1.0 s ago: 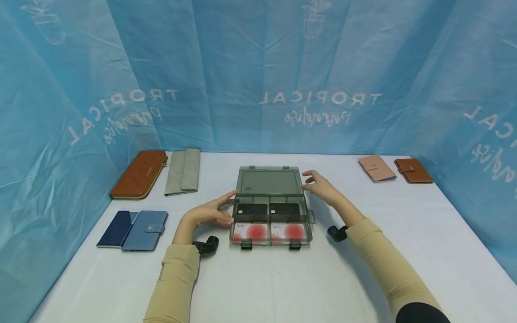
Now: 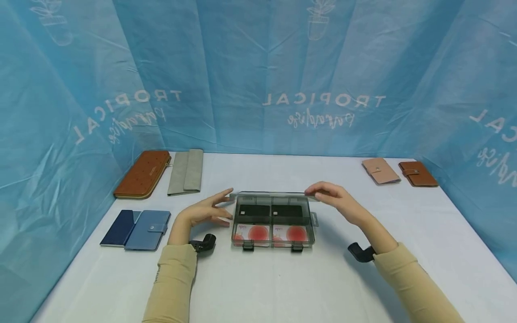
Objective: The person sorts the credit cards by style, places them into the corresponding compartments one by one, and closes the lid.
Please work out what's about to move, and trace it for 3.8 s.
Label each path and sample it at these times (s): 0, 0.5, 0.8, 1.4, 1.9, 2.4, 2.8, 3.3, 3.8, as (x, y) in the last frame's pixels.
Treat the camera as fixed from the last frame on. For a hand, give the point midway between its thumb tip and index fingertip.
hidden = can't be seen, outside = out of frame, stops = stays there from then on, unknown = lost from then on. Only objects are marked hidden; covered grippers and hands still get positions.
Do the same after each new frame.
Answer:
left hand: (226, 199) (246, 211) (250, 233) (249, 235) unknown
right hand: (304, 193) (291, 246) (285, 255) (286, 245) (286, 235) (286, 236) unknown

